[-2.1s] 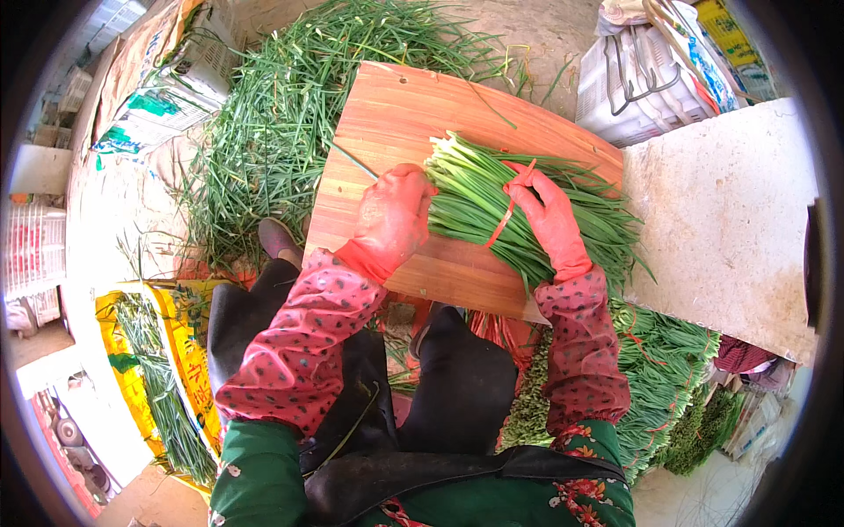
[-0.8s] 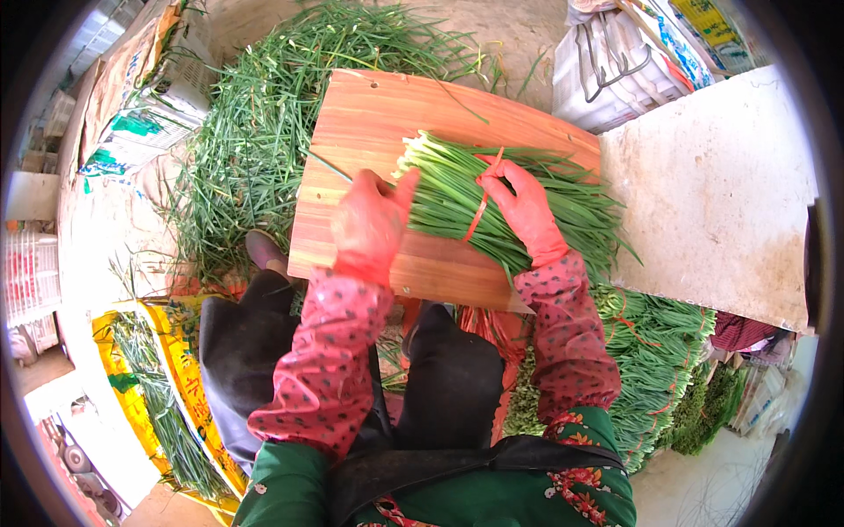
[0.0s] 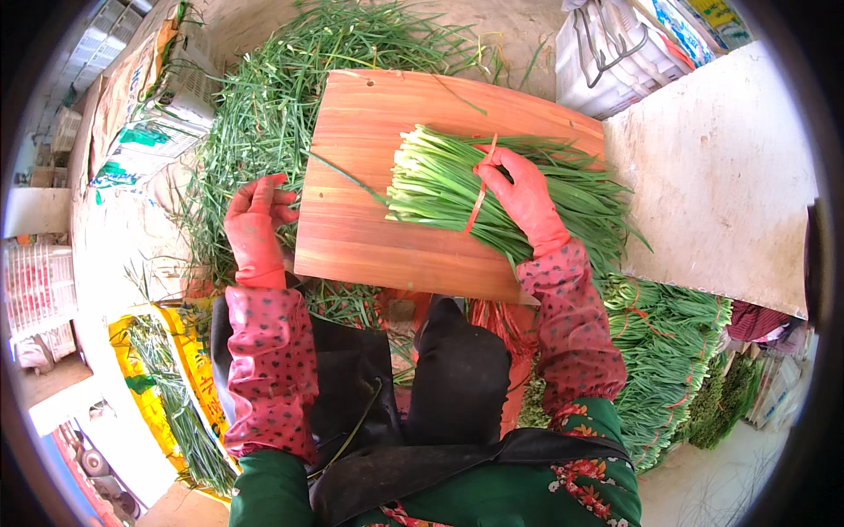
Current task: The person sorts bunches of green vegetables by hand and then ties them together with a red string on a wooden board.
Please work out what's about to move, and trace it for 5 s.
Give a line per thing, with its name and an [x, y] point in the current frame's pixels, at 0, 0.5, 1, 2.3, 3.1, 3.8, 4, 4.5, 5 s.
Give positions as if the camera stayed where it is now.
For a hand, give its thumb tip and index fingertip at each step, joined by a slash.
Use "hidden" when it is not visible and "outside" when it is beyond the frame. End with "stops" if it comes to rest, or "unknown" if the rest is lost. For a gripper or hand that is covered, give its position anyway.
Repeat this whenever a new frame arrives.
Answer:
left hand: [282, 179]/[292, 175] [434, 205]/[433, 191] [348, 205]/[346, 201] [379, 216]/[382, 193] [368, 214]/[378, 184] [343, 231]/[338, 213] [295, 224]/[294, 213] [415, 93]/[415, 73] [472, 148]/[452, 141]
right hand: [480, 171]/[486, 170] [481, 173]/[486, 171] [483, 172]/[487, 171] [484, 173]/[487, 170] [479, 174]/[484, 169] [480, 174]/[486, 171] [475, 175]/[481, 172] [481, 180]/[486, 176] [473, 192]/[477, 184]

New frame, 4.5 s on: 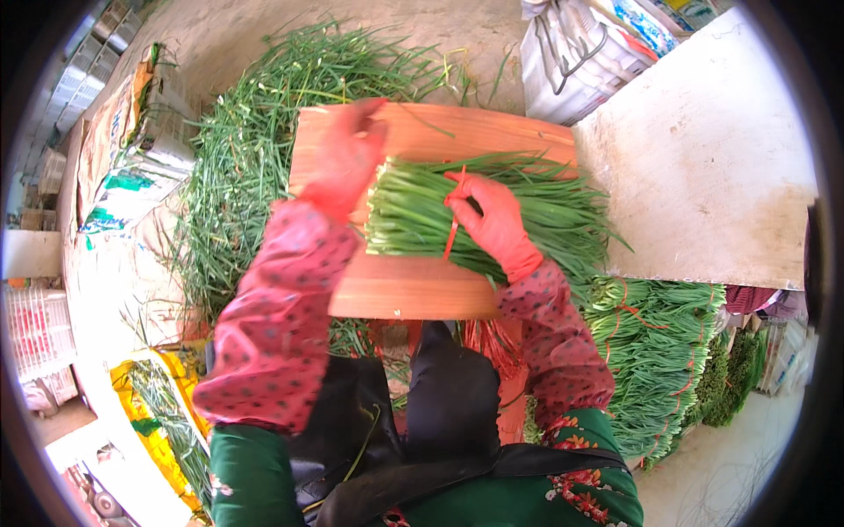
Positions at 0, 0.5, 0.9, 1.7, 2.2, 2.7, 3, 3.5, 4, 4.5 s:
bunch of green chives: [475, 215] [478, 223] [489, 229] [477, 233] [478, 230] [480, 229] [476, 228] [481, 232] [490, 242] [529, 186]
red tying string: [455, 223] [446, 228] [439, 227] [459, 228] [464, 231] [461, 230] [453, 232] [448, 230] [454, 241] [441, 225]
left hand: [380, 125]/[378, 105] [444, 170]/[424, 166] [444, 169]/[429, 167] [443, 188]/[439, 182] [447, 188]/[446, 183] [446, 187]/[440, 186] [457, 179]/[438, 176] [442, 265]/[421, 214] [454, 228]/[435, 197] [466, 280]/[435, 137]
right hand: [454, 204]/[458, 199] [447, 217]/[450, 209] [447, 218]/[452, 207] [448, 192]/[457, 198] [447, 195]/[461, 199] [450, 194]/[457, 191] [447, 193]/[449, 192] [469, 257]/[462, 257] [439, 279]/[422, 271] [448, 277]/[467, 213]

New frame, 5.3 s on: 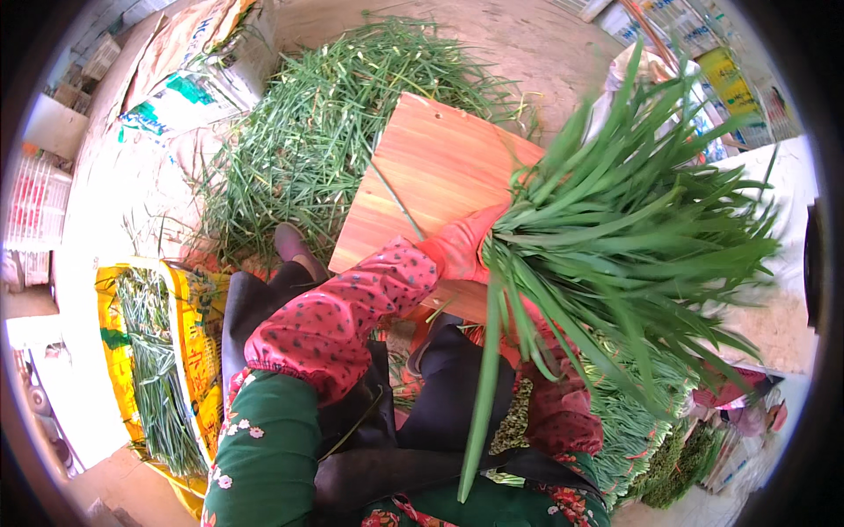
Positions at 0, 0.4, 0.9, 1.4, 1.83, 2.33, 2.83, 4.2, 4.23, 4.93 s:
bunch of green chives: [580, 235] [530, 234] [523, 238] [525, 232] [531, 232] [519, 259] [516, 240] [529, 236] stops
red tying string: [485, 248] [505, 245] [489, 253] [477, 256] [507, 246] [515, 254] [516, 243] [524, 231] stops
left hand: [510, 290]/[530, 208] [511, 261]/[499, 209] [496, 287]/[472, 211] [474, 300]/[457, 214] [471, 298]/[475, 224] [475, 263]/[497, 202] [487, 303]/[492, 276] [468, 211]/[460, 219] [468, 210]/[460, 218] [474, 221]/[467, 214]
right hand: [505, 276]/[522, 243] [479, 287]/[476, 273] [476, 294]/[461, 294] [490, 272]/[491, 257] [529, 242]/[521, 249] [530, 216]/[530, 218] [520, 199]/[524, 202] [532, 256]/[535, 248] [532, 256]/[535, 251] [529, 271]/[536, 259]

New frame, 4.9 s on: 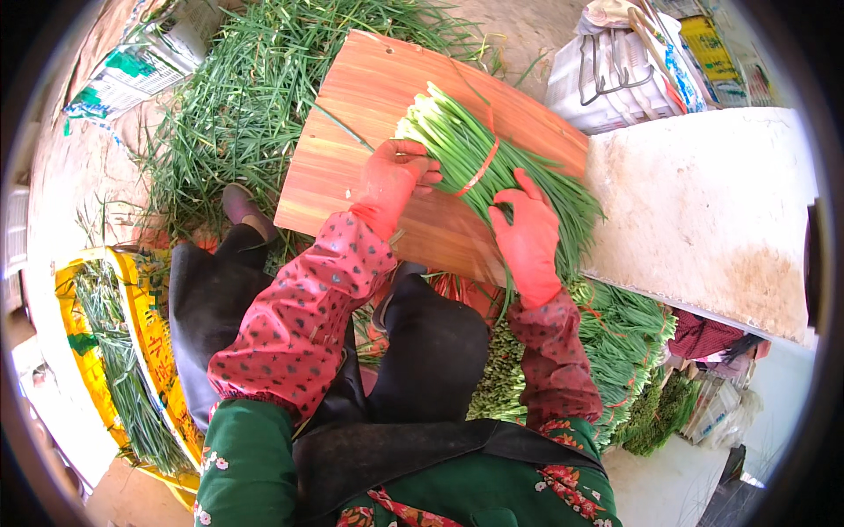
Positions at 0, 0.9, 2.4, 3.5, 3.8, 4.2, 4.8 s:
bunch of green chives: [491, 169] [497, 172] [489, 181] [475, 200] [464, 209] stops
red tying string: [487, 162] [489, 165] [483, 183] [501, 217] [478, 210] [489, 207] [485, 205]
left hand: [431, 158]/[422, 151] [436, 200]/[439, 214] [397, 137]/[403, 130] [371, 125]/[407, 127] [414, 141]/[417, 118] [379, 153]/[386, 134] [402, 170]/[411, 164]
right hand: [496, 211]/[503, 198] [512, 194]/[522, 171] [492, 137]/[493, 138] [527, 183]/[509, 187] [495, 178]/[481, 186] [501, 177]/[487, 184] [497, 172]/[484, 177]

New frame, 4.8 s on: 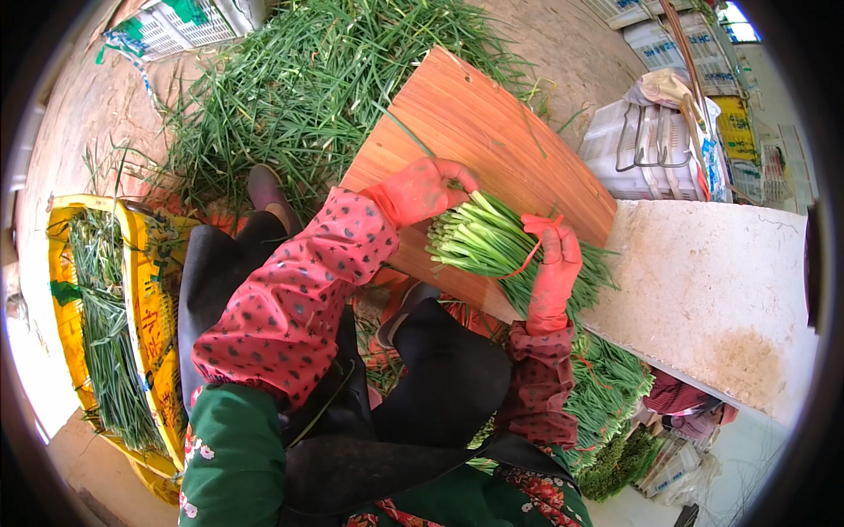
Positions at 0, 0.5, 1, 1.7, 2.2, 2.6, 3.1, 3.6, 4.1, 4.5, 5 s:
bunch of green chives: [514, 253] [513, 248] [515, 245] [530, 249] [535, 259] [516, 239] [520, 241] [529, 260] [529, 268] [527, 273] [529, 277]
red tying string: [531, 254] [533, 253] [532, 250] [521, 250] [524, 244] [505, 230] [513, 235] [517, 259] [522, 266] [517, 260] [516, 268]
left hand: [459, 202]/[468, 197] [285, 73]/[291, 67] [434, 237]/[433, 224] [481, 249]/[508, 191] [520, 269]/[539, 201] [480, 286]/[495, 256] [472, 287]/[483, 266] [517, 231]/[529, 205] [505, 264]/[523, 237] [506, 268]/[524, 242] [508, 270]/[514, 264]
right hand: [549, 227]/[536, 228] [549, 224]/[536, 225] [551, 216]/[538, 217] [535, 212]/[528, 208] [539, 224]/[535, 223] [534, 197]/[528, 199] [535, 200]/[529, 201] [529, 237]/[531, 235] [537, 250]/[533, 249] [528, 251]/[523, 251] [538, 264]/[532, 270]

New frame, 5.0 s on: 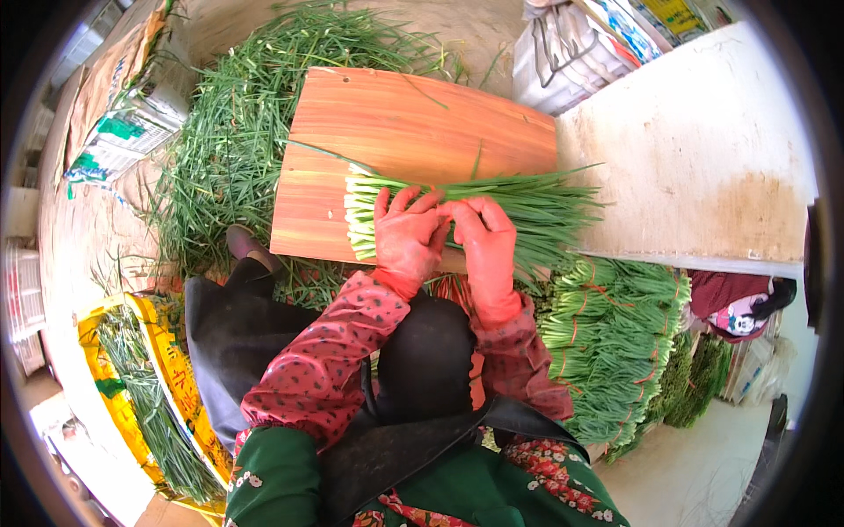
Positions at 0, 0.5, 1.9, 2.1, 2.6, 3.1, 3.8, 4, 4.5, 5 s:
bunch of green chives: [462, 221] [474, 219] [471, 315] [558, 364] [563, 434] [619, 433] [650, 348] [619, 286] stops
red tying string: [444, 219] hidden [484, 308] [511, 350] [562, 431] [599, 458] [646, 345] [610, 278] [617, 281] [617, 281]
left hand: [444, 224]/[446, 216] [433, 213]/[429, 177] [413, 290]/[453, 240] [471, 353]/[476, 281] [507, 388]/[519, 274] [583, 424]/[615, 358] [472, 359]/[493, 315] [449, 358]/[472, 326] [423, 364]/[448, 341] [396, 378]/[416, 355]
right hand: [457, 205]/[454, 213] [429, 229]/[425, 227] [531, 412]/[622, 338] [504, 374]/[622, 266] [512, 430]/[625, 367] [531, 442]/[602, 402] [652, 354]/[662, 322] [623, 299]/[636, 272] [517, 323]/[523, 315] [463, 330]/[466, 329]

